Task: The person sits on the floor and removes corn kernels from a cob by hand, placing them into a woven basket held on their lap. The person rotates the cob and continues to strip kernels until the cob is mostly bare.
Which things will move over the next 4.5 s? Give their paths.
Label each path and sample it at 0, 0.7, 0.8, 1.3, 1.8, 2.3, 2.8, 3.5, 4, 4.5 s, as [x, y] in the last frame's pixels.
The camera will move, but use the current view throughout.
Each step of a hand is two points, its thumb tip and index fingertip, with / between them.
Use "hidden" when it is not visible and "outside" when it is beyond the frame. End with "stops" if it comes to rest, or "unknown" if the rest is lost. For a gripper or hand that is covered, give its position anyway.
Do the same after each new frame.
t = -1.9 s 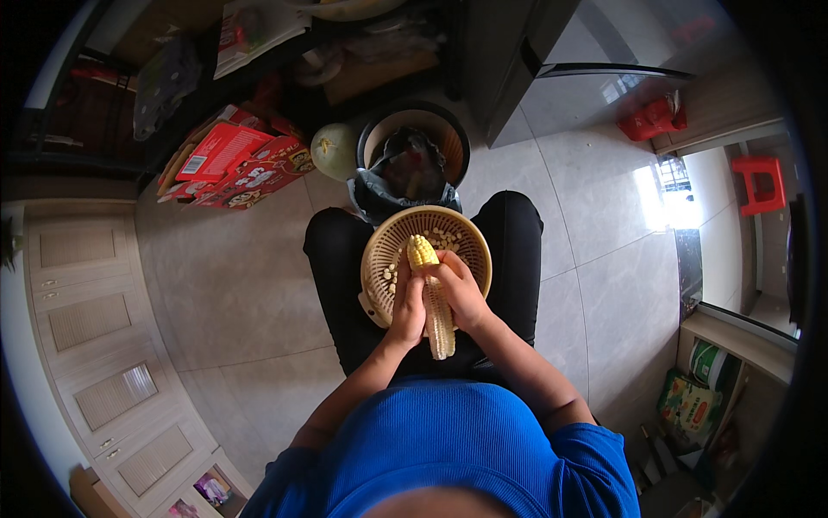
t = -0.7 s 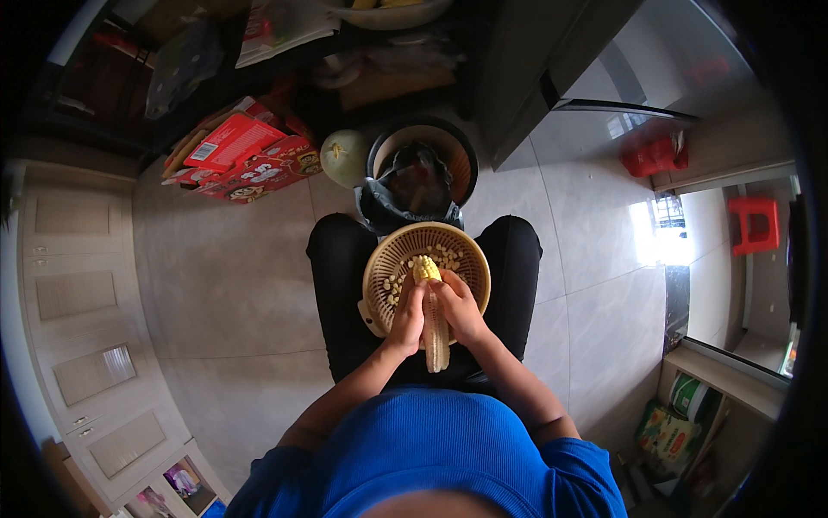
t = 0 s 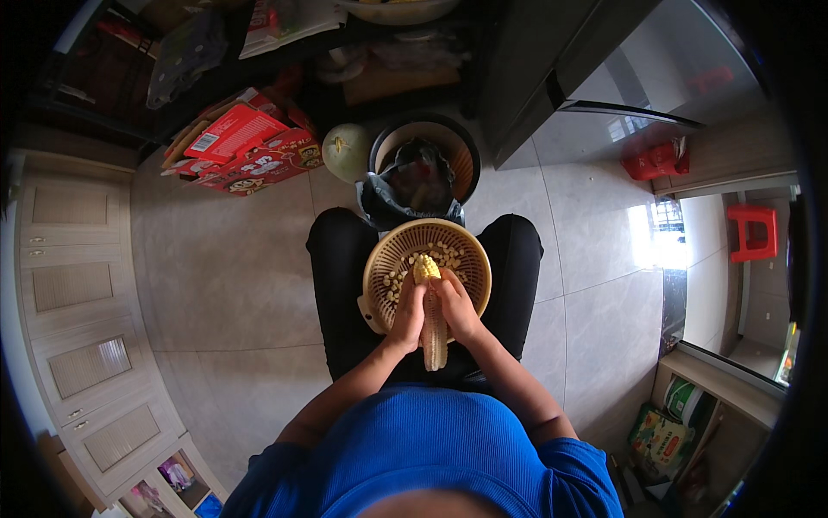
corn cob: [432, 312] [432, 314] [432, 315] [432, 314] [428, 311] [415, 306] [416, 311] [431, 314] stops
left hand: [418, 279]/[427, 265] [419, 273]/[431, 266] [418, 273]/[431, 266] [414, 274]/[426, 265] [410, 269]/[421, 258] [422, 284]/[413, 260] [401, 266]/[418, 265] [421, 275]/[429, 262] [412, 268]/[428, 261] [413, 271]/[430, 265]
right hand: [437, 277]/[425, 271] [439, 279]/[426, 275] [439, 277]/[426, 274] [432, 279]/[423, 277] [433, 273]/[422, 267] [435, 279]/[427, 273] [432, 294]/[438, 286] [435, 268]/[428, 260] [430, 278]/[428, 262] [430, 276]/[430, 263]

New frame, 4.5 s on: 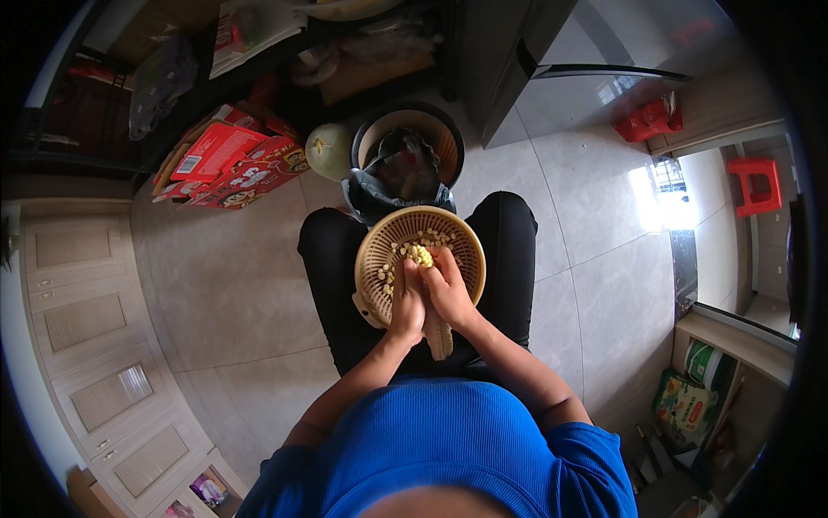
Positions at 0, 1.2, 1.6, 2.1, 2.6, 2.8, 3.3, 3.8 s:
left hand: [404, 262]/[422, 254] [401, 260]/[417, 257] [393, 263]/[409, 256] [393, 264]/[413, 256] [398, 265]/[417, 254] [395, 264]/[417, 255] [391, 263]/[415, 253] [387, 258]/[413, 253]
right hand: [422, 265]/[421, 252] [419, 265]/[428, 252] [439, 263]/[429, 257] [416, 260]/[417, 254] [416, 259]/[415, 253] [416, 264]/[416, 254] [423, 258]/[415, 251] [421, 303]/[435, 264]

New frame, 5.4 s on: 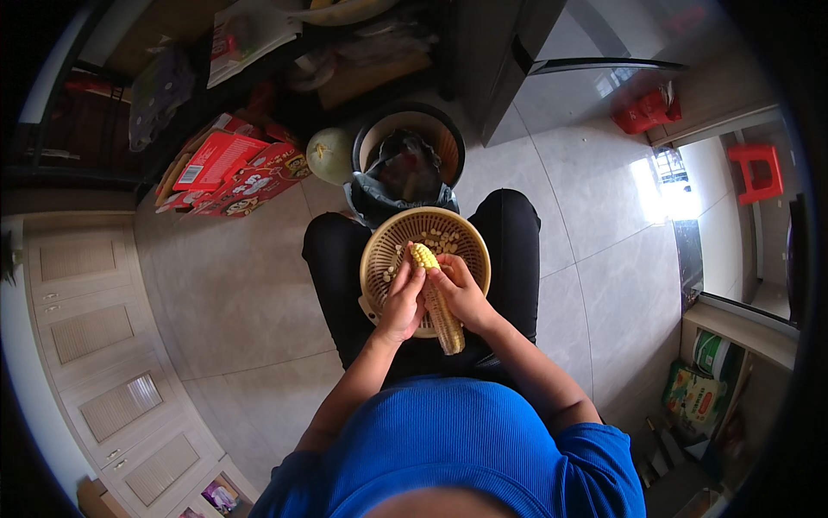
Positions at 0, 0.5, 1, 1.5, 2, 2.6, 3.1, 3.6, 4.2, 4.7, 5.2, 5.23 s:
corn cob: [437, 298] [437, 302] [459, 293] [428, 254] [391, 249] [387, 256] [384, 251] [384, 249] [390, 247] [396, 250] [390, 250] [389, 249]
left hand: [419, 268]/[417, 244] [420, 272]/[415, 245] [406, 262]/[421, 258] [407, 264]/[428, 268] [401, 256]/[409, 242] [390, 241]/[385, 237] [382, 232]/[386, 235] [384, 228]/[386, 235] [399, 234]/[396, 236] [409, 237]/[403, 235] [402, 239]/[393, 236] [402, 240]/[393, 235]
right hand: [432, 270]/[432, 260] [431, 280]/[432, 261] [446, 309]/[432, 279] [439, 275]/[439, 262] [421, 300]/[422, 265] [421, 285]/[416, 275] [421, 279]/[413, 272] [422, 284]/[414, 275] [425, 299]/[419, 282] [427, 301]/[422, 288] [422, 299]/[419, 280] [422, 296]/[419, 277]

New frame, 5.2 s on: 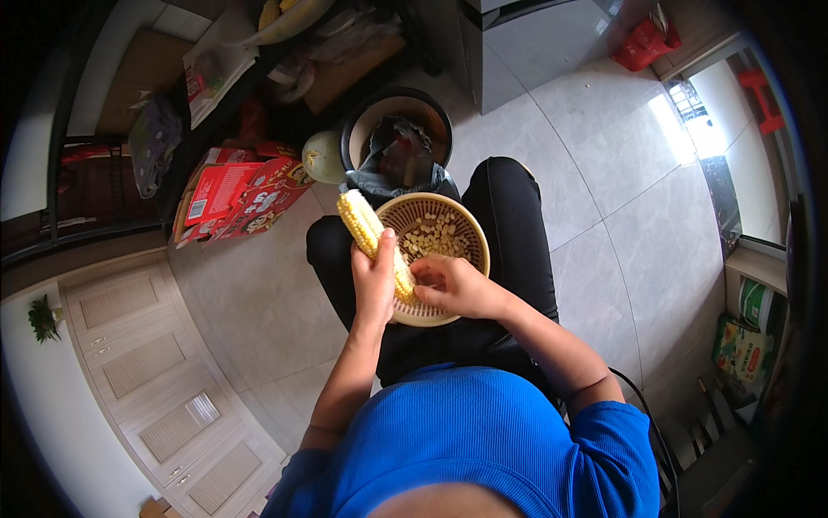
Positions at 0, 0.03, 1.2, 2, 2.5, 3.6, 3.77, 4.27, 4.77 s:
left hand: [388, 234]/[384, 230] [388, 234]/[384, 229] [389, 234]/[385, 233] [400, 237]/[392, 238] [387, 233]/[390, 233] [385, 228]/[388, 233] [378, 225]/[383, 231] stops
right hand: [416, 291]/[413, 272] [415, 288]/[412, 268] [410, 277]/[411, 267] [417, 273]/[417, 272] [427, 271]/[417, 263] [421, 269]/[423, 265] [423, 265]/[415, 261] [416, 270]/[415, 266] [417, 269]/[420, 270]

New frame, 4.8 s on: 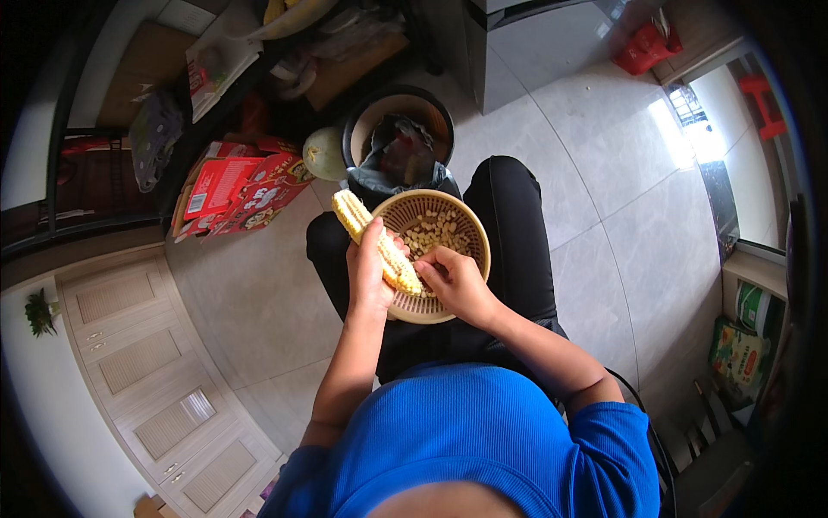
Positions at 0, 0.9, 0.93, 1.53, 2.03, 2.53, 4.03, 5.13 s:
corn cob: [378, 243] [379, 246] [379, 247] [379, 249] [365, 237] [380, 245] [371, 247] [348, 232]
left hand: [376, 218]/[382, 228] [376, 222]/[382, 222] [376, 223]/[382, 223] [371, 222]/[383, 231] [374, 221]/[375, 221] [388, 225]/[387, 230] [370, 222]/[378, 234] [346, 215]/[355, 217]
right hand: [418, 265]/[421, 266] [424, 267]/[417, 258] [427, 267]/[418, 258] [415, 274]/[414, 273] [432, 267]/[427, 260] [414, 265]/[420, 262] [413, 274]/[414, 276] [394, 249]/[402, 235]

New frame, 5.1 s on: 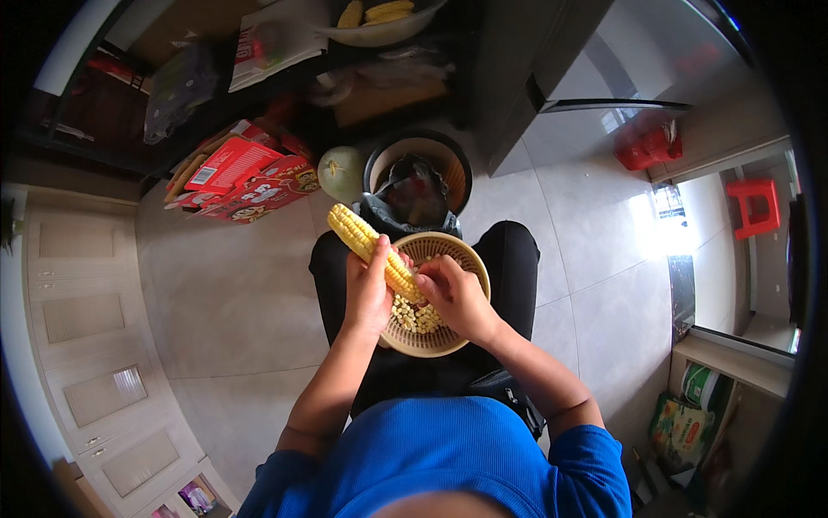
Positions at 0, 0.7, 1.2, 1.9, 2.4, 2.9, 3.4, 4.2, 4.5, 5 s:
corn cob: [378, 254] [415, 277] [414, 304] [414, 306] [413, 304] [415, 305] [417, 309] [416, 318] stops
left hand: [384, 238]/[387, 242] [400, 266]/[412, 250] [407, 285]/[413, 287] [402, 283]/[409, 288] [405, 282]/[410, 286] [401, 285]/[406, 280] [407, 288]/[413, 284] [408, 297]/[413, 293] [404, 300]/[412, 297] [394, 297]/[416, 301]
right hand: [418, 281]/[425, 270] [430, 281]/[433, 267] [422, 289]/[418, 284] [420, 291]/[422, 297] [417, 288]/[419, 296] [433, 274]/[424, 280] [420, 278]/[419, 281] [428, 273]/[423, 270] [424, 271]/[420, 269] [431, 270]/[428, 268]

